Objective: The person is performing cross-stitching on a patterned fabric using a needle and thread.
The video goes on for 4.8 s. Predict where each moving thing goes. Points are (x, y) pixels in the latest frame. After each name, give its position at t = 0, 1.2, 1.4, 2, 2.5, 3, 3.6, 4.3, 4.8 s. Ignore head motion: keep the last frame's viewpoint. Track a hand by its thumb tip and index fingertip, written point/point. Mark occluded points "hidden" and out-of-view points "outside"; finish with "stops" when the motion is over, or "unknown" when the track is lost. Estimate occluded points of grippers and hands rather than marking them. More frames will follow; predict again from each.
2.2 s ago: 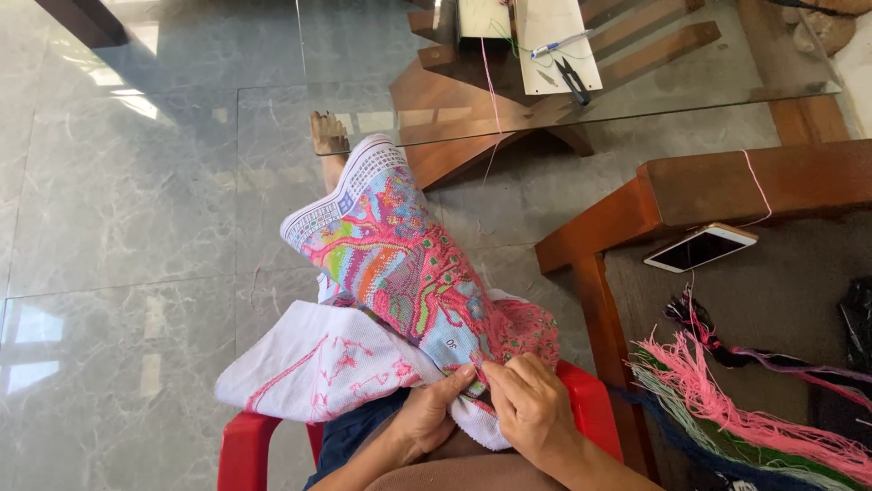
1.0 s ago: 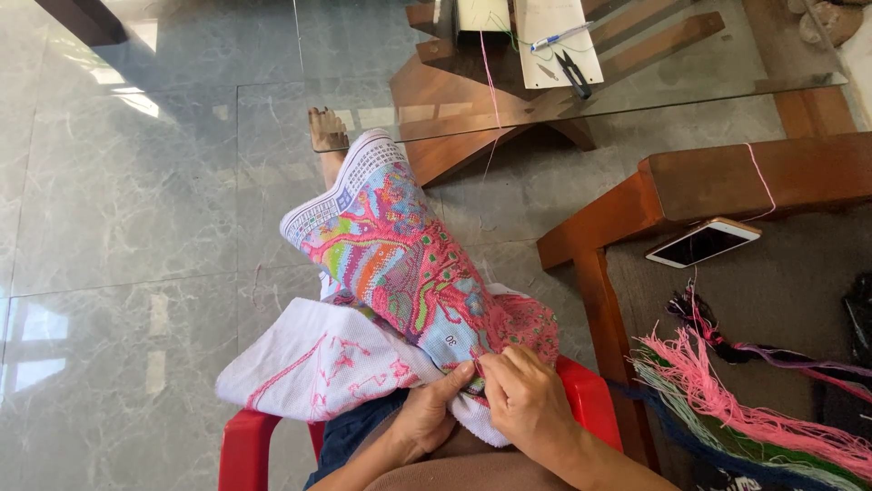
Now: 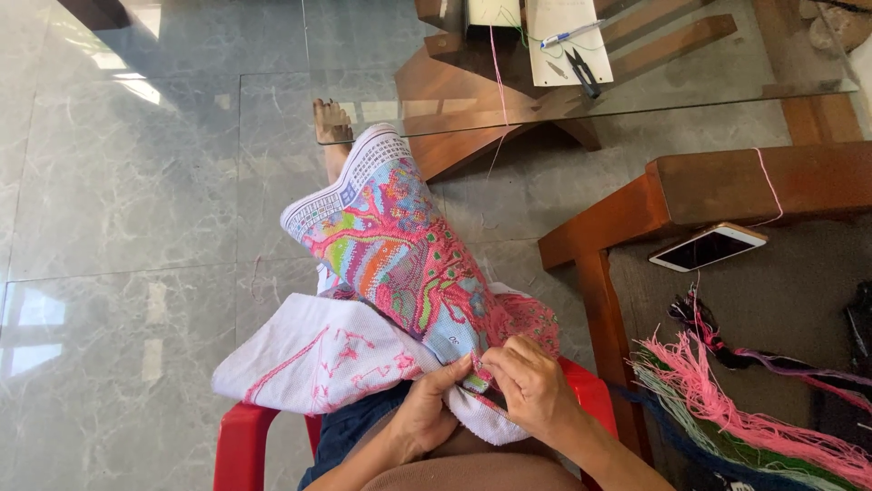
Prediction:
colorful cross-stitch fabric: (406, 293) (396, 298) (394, 296) (395, 296) (395, 296) (392, 296) (391, 298) (389, 303) (399, 307)
needle with short pink thread: (478, 359) (407, 346) (408, 361) (437, 296) (431, 358) (427, 358) (423, 360) (450, 354) (462, 426)
left hand: (472, 360)/(484, 355) (425, 383)/(424, 351) (430, 384)/(428, 349) (429, 380)/(436, 353) (421, 366)/(433, 344) (421, 368)/(430, 341) (424, 369)/(433, 342) (456, 383)/(460, 355) (461, 391)/(466, 362)
right hand: (491, 359)/(489, 367) (420, 363)/(404, 344) (417, 359)/(410, 357) (447, 283)/(440, 292) (446, 363)/(433, 354) (444, 361)/(432, 358) (437, 352)/(428, 358) (452, 366)/(442, 368) outside/(467, 481)

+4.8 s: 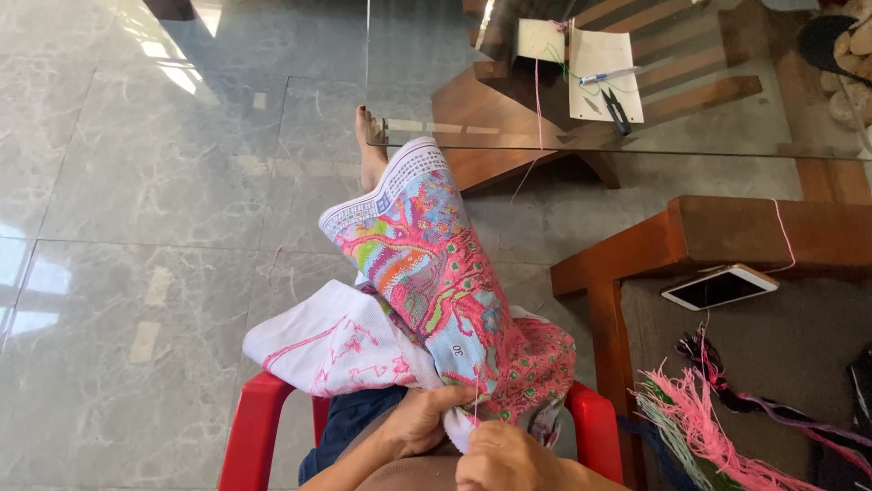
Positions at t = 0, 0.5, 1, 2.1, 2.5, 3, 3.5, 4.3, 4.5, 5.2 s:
colorful cross-stitch fabric: (425, 303) (430, 296) (427, 287) (438, 290) (430, 288) (424, 289) (422, 293) (424, 290) (424, 290) (442, 301)
needle with short pink thread: (477, 421) (486, 371) (484, 367) (491, 366) (490, 365) (471, 355) (482, 342) (501, 320) (478, 280) (473, 293)
left hand: (477, 390)/(483, 365) (475, 371)/(490, 354) (474, 372)/(487, 360) (485, 370)/(498, 368) (484, 372)/(497, 370) (482, 386)/(488, 362) (481, 390)/(488, 358) (476, 375)/(480, 346) (478, 372)/(480, 339) (411, 399)/(414, 394)
right hand: (457, 484)/(475, 477) (497, 379)/(493, 371) (502, 370)/(491, 364) (505, 371)/(500, 366) (501, 370)/(498, 367) (481, 365)/(476, 357) (480, 278)/(478, 297) (510, 308)/(498, 303) (491, 285)/(483, 280) (483, 300)/(477, 297)

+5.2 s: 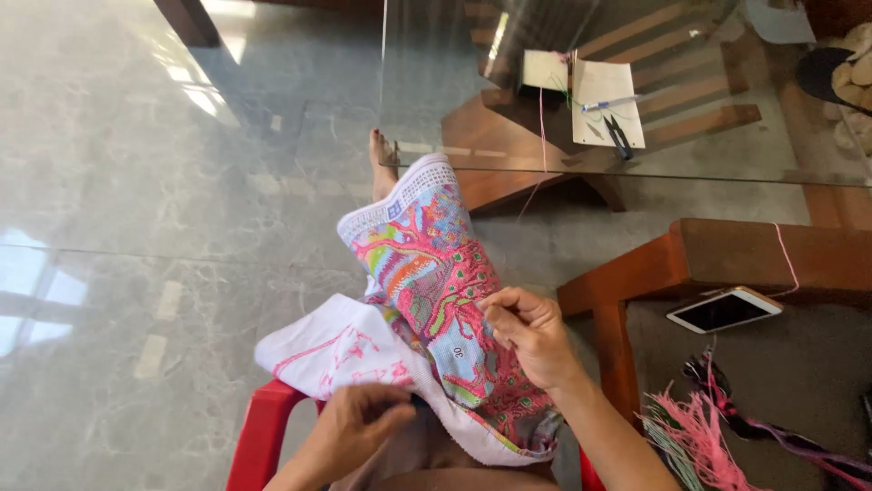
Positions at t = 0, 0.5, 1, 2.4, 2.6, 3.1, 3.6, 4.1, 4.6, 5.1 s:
colorful cross-stitch fabric: (433, 311) (433, 311) (433, 311) (433, 311) (433, 311) (429, 295) (419, 294) stops
needle with short pink thread: (478, 306) (477, 317) (479, 325) (506, 312) (499, 307) (513, 298) (485, 370) (477, 373) stops
left hand: (415, 408)/(418, 404) (476, 334)/(479, 334) (480, 332)/(477, 335) (428, 419)/(409, 428) (423, 408)/(449, 382) (476, 389)/(496, 383) (474, 389)/(491, 377) (472, 390)/(489, 381) (473, 390)/(482, 378) (473, 388)/(484, 371)
right hand: (488, 312)/(482, 309) (485, 320)/(477, 320) (486, 325)/(481, 330) (513, 308)/(506, 310) (507, 310)/(501, 305) (516, 287)/(511, 278) (504, 372)/(489, 366) (501, 376)/(482, 369) (496, 378)/(482, 372) (485, 375)/(479, 376)

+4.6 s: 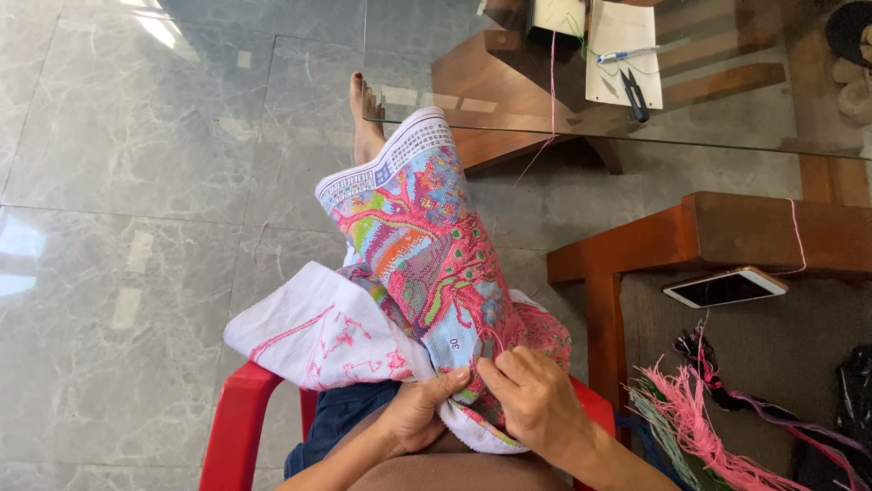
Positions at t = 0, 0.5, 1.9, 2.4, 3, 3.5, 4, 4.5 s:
needle with short pink thread: (476, 361) (474, 363) (469, 420) (479, 366) (480, 367) (476, 367) (467, 353) hidden
left hand: (467, 374)/(477, 358) (468, 373)/(479, 351) (466, 375)/(482, 360) (467, 371)/(480, 359) (468, 370)/(480, 354) (470, 368)/(480, 366) (474, 382)/(484, 367) (481, 386)/(486, 361)
right hand: (496, 368)/(481, 361) (483, 364)/(477, 364) (473, 473)/(482, 477) (495, 371)/(486, 362) (504, 372)/(484, 363) (493, 371)/(485, 367) (477, 367)/(474, 360) (482, 314)/(477, 330)

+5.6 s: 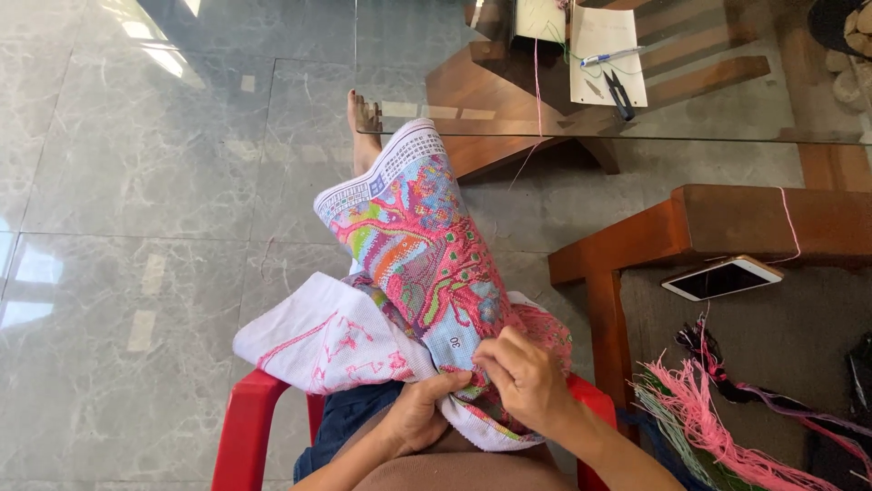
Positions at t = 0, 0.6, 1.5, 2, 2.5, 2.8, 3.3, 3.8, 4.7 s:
colorful cross-stitch fabric: (422, 291) (421, 298) (419, 287) (420, 285) (420, 283) (411, 265) (417, 266) stops
needle with short pink thread: (473, 360) (530, 330) hidden hidden hidden hidden hidden hidden hidden
black thread snips: (617, 94) (617, 94) (617, 94) (617, 94) (614, 91) (616, 93) (581, 221) (505, 323) (463, 301)
left hand: (470, 379)/(477, 361) (423, 407)/(423, 404) (442, 346)/(437, 349) unknown
right hand: (480, 356)/(481, 358) (552, 335)/(533, 332) (601, 79)/(595, 75) (551, 32)/(546, 37) (619, 97)/(623, 98) (629, 110)/(629, 101) (594, 227)/(590, 213) (491, 349)/(488, 323) (476, 336)/(477, 321)

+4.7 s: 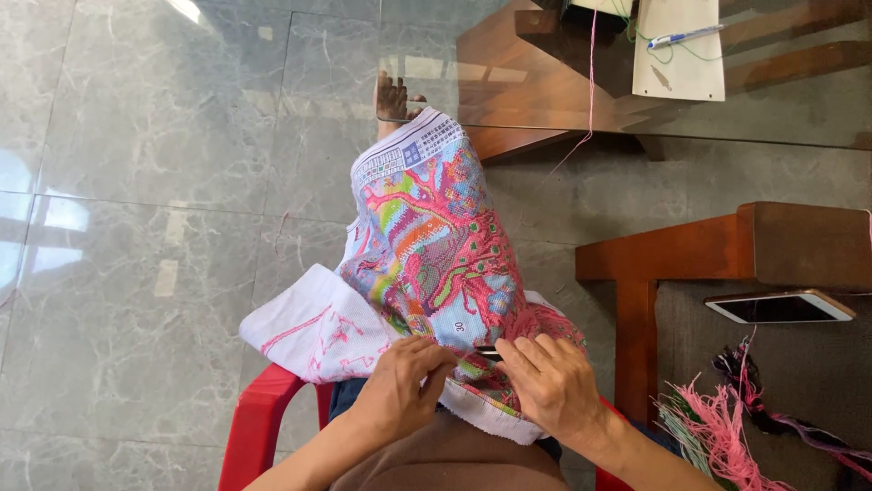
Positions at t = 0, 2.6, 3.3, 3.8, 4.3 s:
colorful cross-stitch fabric: (436, 286) (414, 271) (364, 293) stops
black thread snips: (492, 352) outside stops
long pink embroidery floss: (591, 87) (591, 109) (530, 187) (605, 293) (477, 382)
left hand: (452, 365)/(452, 371) (404, 344)/(406, 331) (492, 213)/(502, 196) (336, 304)/(339, 317) (470, 415)/(467, 428)
right hand: (497, 358)/(501, 343) (602, 27)/(594, 28) (622, 137)/(613, 123) unknown

